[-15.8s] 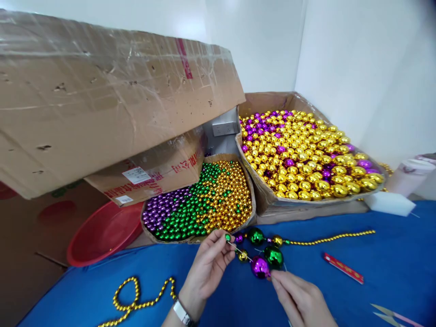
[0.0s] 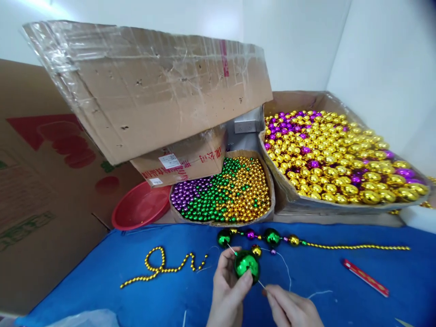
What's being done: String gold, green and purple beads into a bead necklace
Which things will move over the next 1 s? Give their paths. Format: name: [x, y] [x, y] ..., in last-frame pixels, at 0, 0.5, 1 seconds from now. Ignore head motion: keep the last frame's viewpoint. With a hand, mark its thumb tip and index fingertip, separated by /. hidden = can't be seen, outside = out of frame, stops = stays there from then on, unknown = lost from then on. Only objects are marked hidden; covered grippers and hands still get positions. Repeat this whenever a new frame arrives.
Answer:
large green bead: [247, 267] [264, 260] [278, 254]
left hand: [244, 266]/[236, 246] [244, 201]/[243, 204] [250, 212]/[252, 210]

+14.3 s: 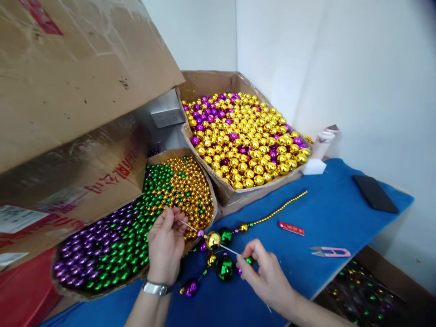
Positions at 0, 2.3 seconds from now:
long beading needle: [188, 225] [221, 230]
large gold bead: [213, 241] [233, 254]
left hand: [182, 208]/[186, 211] [215, 224]/[222, 225]
right hand: [239, 258]/[243, 260] [264, 214]/[258, 215]

